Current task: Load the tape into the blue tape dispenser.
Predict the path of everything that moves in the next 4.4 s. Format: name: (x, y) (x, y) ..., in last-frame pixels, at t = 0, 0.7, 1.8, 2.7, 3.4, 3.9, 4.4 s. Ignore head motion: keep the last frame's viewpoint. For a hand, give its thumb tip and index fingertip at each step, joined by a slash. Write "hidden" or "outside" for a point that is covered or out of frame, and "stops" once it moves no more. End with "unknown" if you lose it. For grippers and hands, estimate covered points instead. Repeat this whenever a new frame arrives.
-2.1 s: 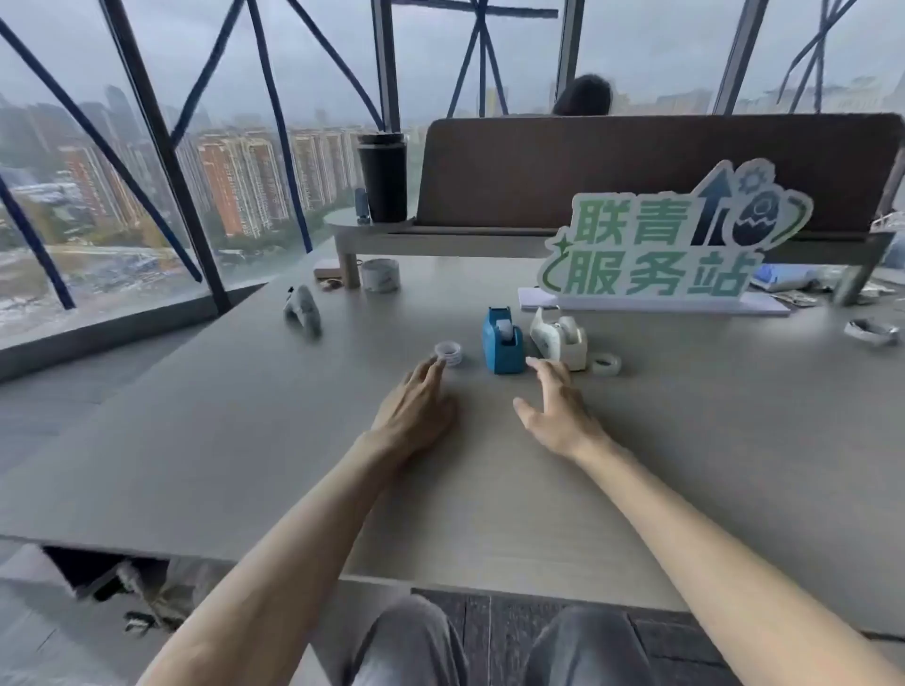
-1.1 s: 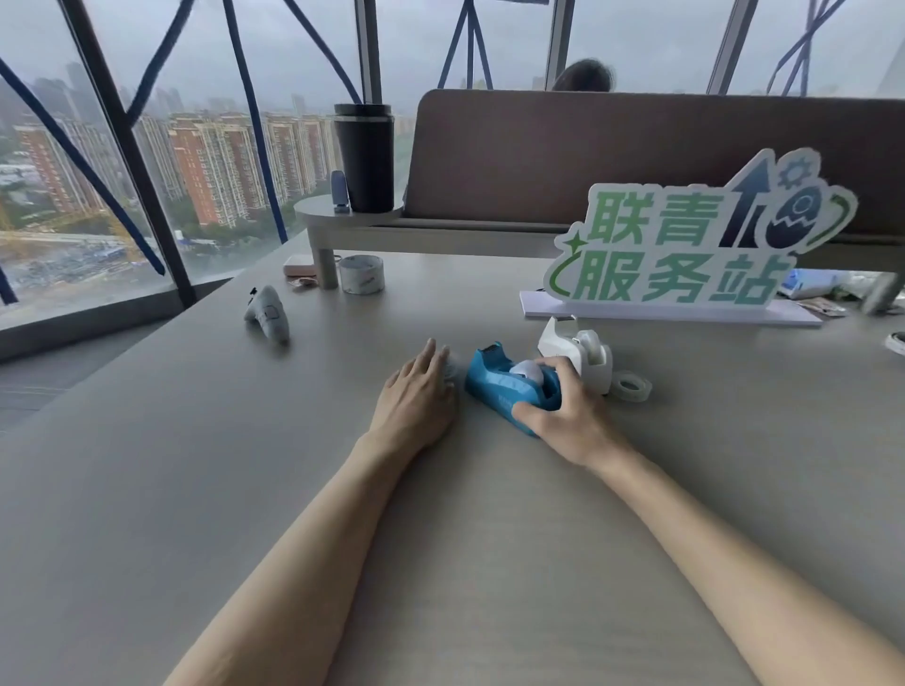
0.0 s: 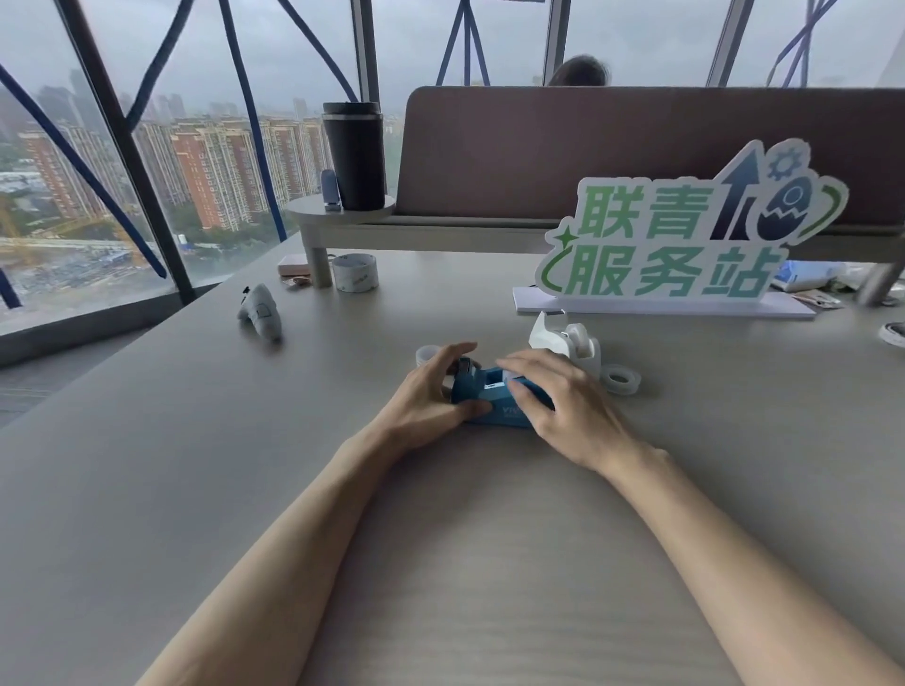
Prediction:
empty white tape core: (512, 376) (513, 373) (524, 365) (514, 376) (499, 420) stops
small white plastic spindle: hidden hidden (521, 364) (499, 381) (478, 361) (502, 365) (503, 369)
left hand: (488, 404)/(477, 345) (485, 404)/(478, 351) (498, 388)/(482, 341) (508, 392)/(489, 376) (478, 375)/(472, 353) (494, 375)/(496, 350) (421, 369)/(429, 344)
right hand: (514, 382)/(498, 364) (520, 363)/(508, 363) (535, 348)/(526, 345) (507, 367)/(520, 353) (490, 422)/(495, 404) (501, 365)/(505, 350) (504, 372)/(504, 363)

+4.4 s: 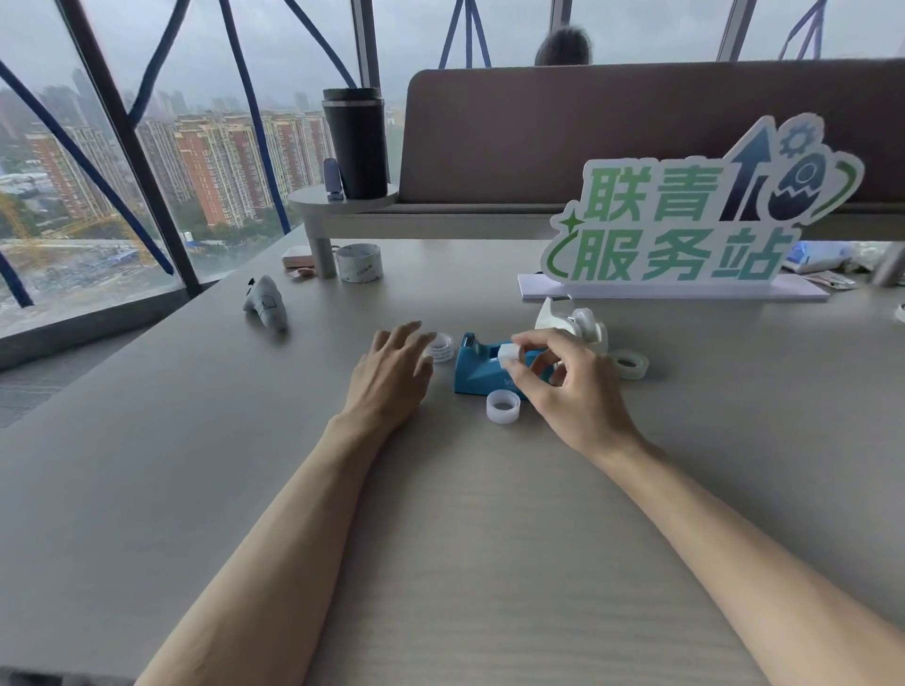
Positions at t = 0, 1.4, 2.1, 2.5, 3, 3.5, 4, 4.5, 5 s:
clear tape roll with printed core: (438, 347) (512, 324) (520, 327) (529, 331) (524, 336) (527, 336) (528, 336) (519, 343) (517, 344)
small white plastic spindle: (509, 354) (524, 331) (521, 328) (529, 335) hidden hidden hidden hidden hidden
left hand: (427, 357)/(434, 331) (496, 330)/(496, 341) (498, 330)/(502, 339) (493, 336)/(514, 319) (498, 331)/(502, 337) (499, 332)/(499, 342) (487, 331)/(480, 324) (488, 338)/(484, 327) (485, 342)/(483, 328)
right hand: (509, 357)/(510, 348) (518, 336)/(531, 331) (514, 336)/(523, 305) (521, 332)/(533, 321) (523, 349)/(530, 325) (536, 347)/(533, 311) (533, 338)/(530, 315) (535, 342)/(531, 320) (533, 354)/(521, 343)

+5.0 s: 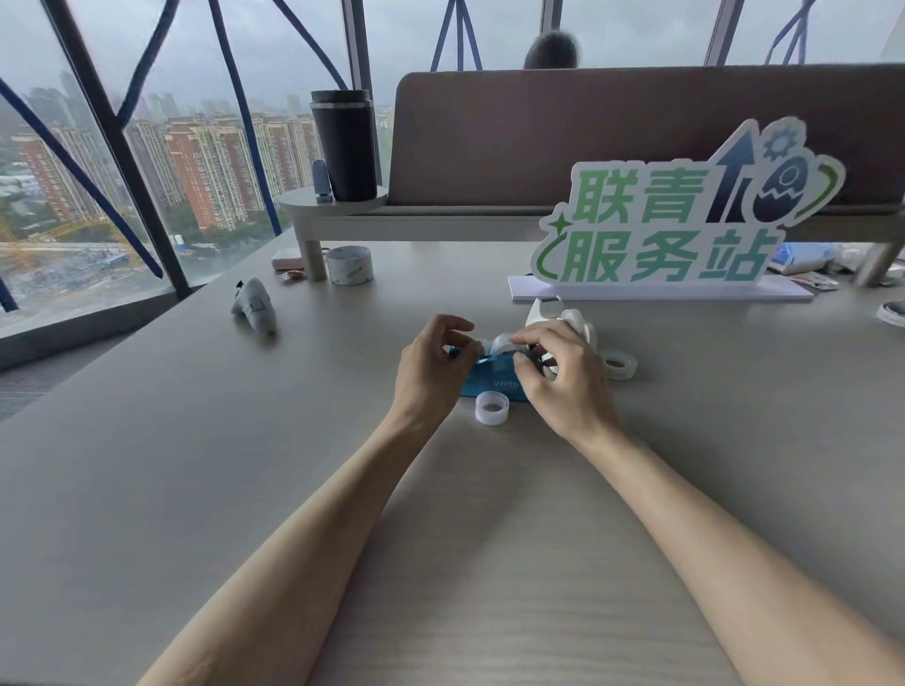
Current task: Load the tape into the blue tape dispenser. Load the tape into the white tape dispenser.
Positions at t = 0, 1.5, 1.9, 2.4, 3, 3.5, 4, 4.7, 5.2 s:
blue tape dispenser: (495, 378) (493, 371) (490, 371) (485, 373) (481, 373) (474, 370) (474, 358) (503, 341) (503, 341)
white tape dispenser: (560, 320) (560, 320) (560, 320) (560, 320) (560, 320) (560, 320) (560, 320) (556, 335) (559, 340)
clear tape roll with printed core: (505, 345) (508, 345) (504, 345) (497, 347) (494, 348) (490, 346) (482, 340) (496, 328) (496, 328)
empty white tape core: (492, 407) (492, 407) (492, 407) (492, 407) (492, 407) (492, 407) (492, 407) (484, 408) (434, 364)
left hand: (474, 344)/(471, 329) (419, 332)/(413, 321) (428, 353)/(433, 347) (439, 351)/(441, 348) (458, 386)/(442, 365) (453, 368)/(432, 366) (475, 366)/(465, 336) (510, 425)/(478, 391) (443, 367)/(438, 342)
right hand: (522, 356)/(510, 344) (510, 373)/(506, 336) (510, 374)/(506, 338) (510, 375)/(505, 338) (508, 376)/(519, 329) (520, 399)/(522, 334) (506, 389)/(509, 366) (553, 357)/(551, 339) (554, 353)/(579, 319)

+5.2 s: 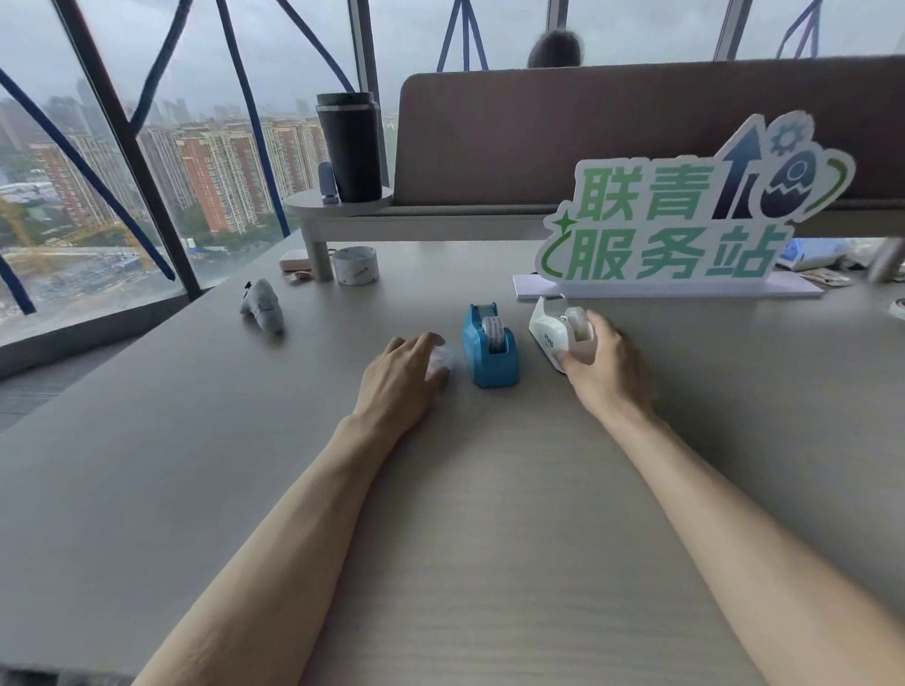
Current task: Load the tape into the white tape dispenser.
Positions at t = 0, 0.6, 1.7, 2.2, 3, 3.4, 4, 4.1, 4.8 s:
white tape dispenser: (561, 337) (569, 340) (553, 376) (545, 394) (534, 387) (526, 387) stops
thin white tape core: (577, 322) (584, 335) (574, 349) (558, 361) (560, 329) (518, 349) (593, 355) (593, 367) (590, 376)
small white plastic spindle: hidden hidden hidden hidden (563, 334) (511, 354) stops
left hand: (447, 365)/(442, 341) (457, 352)/(464, 344) (494, 387)/(487, 356) (523, 404)/(507, 374) (511, 396)/(493, 358) (532, 369)/(506, 340) (515, 354)/(513, 332) stops
right hand: (558, 351)/(583, 316) (553, 363)/(598, 339) (554, 387)/(573, 349) (549, 363)/(541, 358) (565, 317)/(556, 310) (519, 333)/(512, 326) (606, 337)/(599, 340) (601, 352)/(593, 355) (629, 366)/(626, 361)

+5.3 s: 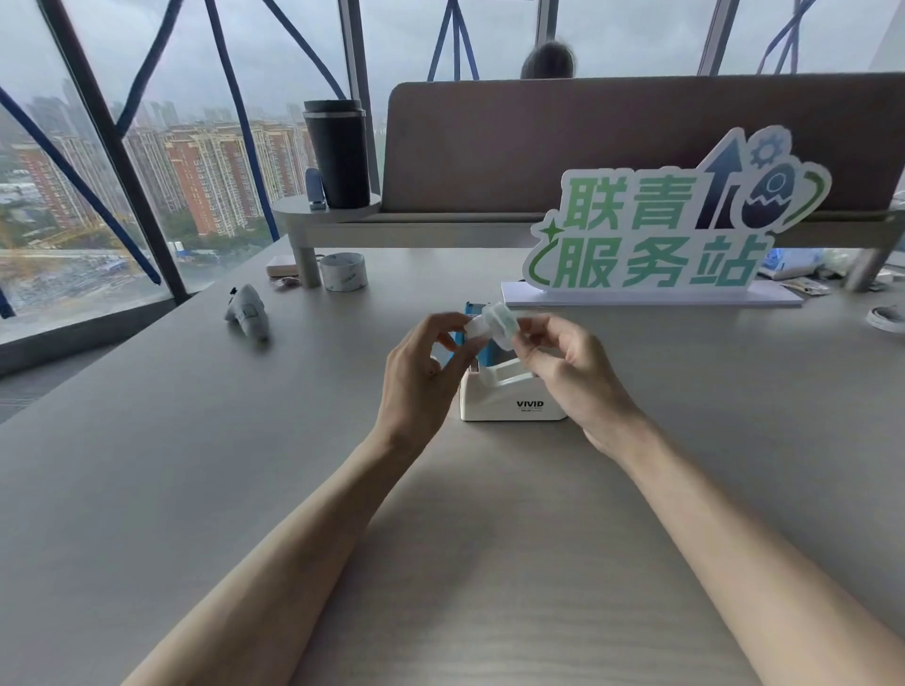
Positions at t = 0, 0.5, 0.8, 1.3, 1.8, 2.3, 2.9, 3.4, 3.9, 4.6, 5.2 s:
yellowish clear tape roll: (501, 324) (497, 328) (495, 331) (489, 333) (493, 332) (486, 336) (498, 340) (495, 350) (500, 335) (501, 326) (503, 325)
small white plastic spindle: (479, 328) (484, 332) (485, 334) (479, 333) (482, 332) (477, 340) (497, 343) (500, 351) (503, 334) stops
left hand: (479, 340)/(468, 326) (486, 344)/(472, 329) (485, 344)/(471, 333) (482, 340)/(466, 334) (485, 338)/(472, 333) (478, 344)/(468, 341) (488, 342)/(488, 338) (490, 350)/(481, 345) (486, 334)/(493, 325) (478, 333)/(484, 319) (478, 326)/(492, 310)
right hand: (507, 332)/(502, 328) (506, 338)/(498, 335) (503, 339)/(496, 339) (497, 340)/(494, 339) (498, 345)/(498, 339) (490, 351)/(490, 341) (499, 343)/(499, 338) (495, 358)/(494, 341) (505, 334)/(501, 327) (503, 339)/(503, 317) (498, 338)/(508, 321)

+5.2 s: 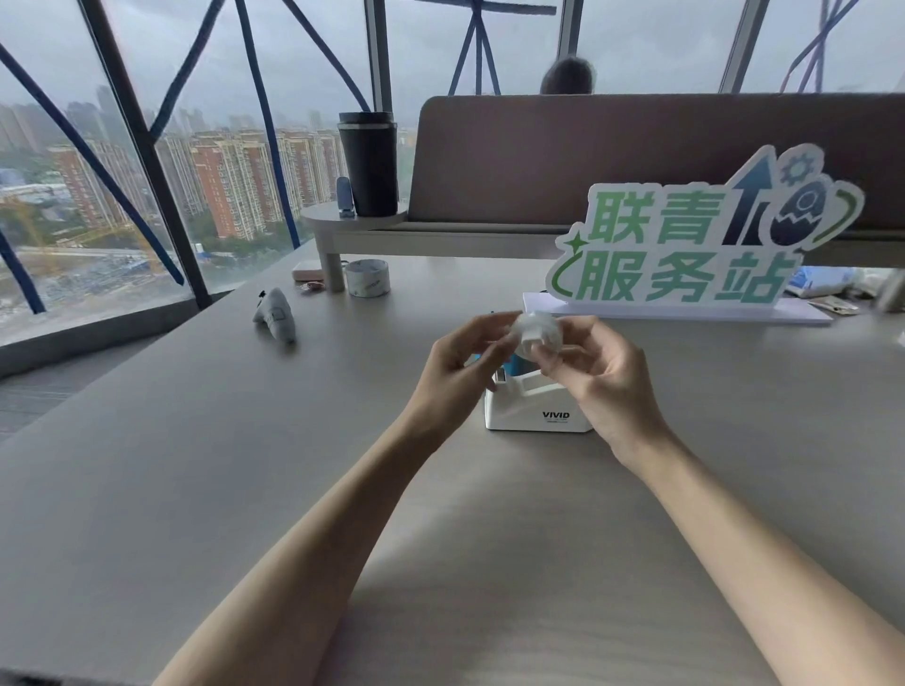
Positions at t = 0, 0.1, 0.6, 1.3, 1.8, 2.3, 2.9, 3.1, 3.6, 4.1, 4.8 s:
yellowish clear tape roll: (537, 335) (539, 332) (541, 328) (553, 340) (558, 359) (561, 368) (557, 372) stops
small white plastic spindle: (534, 339) (538, 336) (542, 333) (554, 342) (558, 362) (560, 372) hidden hidden hidden hidden hidden
left hand: (509, 335)/(523, 320) (508, 336)/(523, 333) (514, 353)/(519, 363) (497, 347)/(494, 345) (470, 346)/(478, 341) (474, 354)/(484, 346) (472, 358)/(485, 350) (472, 360)/(485, 352) (469, 358)/(479, 349) (464, 354)/(460, 348) (472, 375)/(470, 359)
right hand: (529, 348)/(539, 332) (538, 342)/(542, 330) (549, 339)/(543, 323) (555, 350)/(556, 317) (559, 363)/(555, 334) (569, 373)/(550, 345) (568, 370)/(554, 368) (571, 371)/(554, 369) (559, 379)/(543, 357) stops

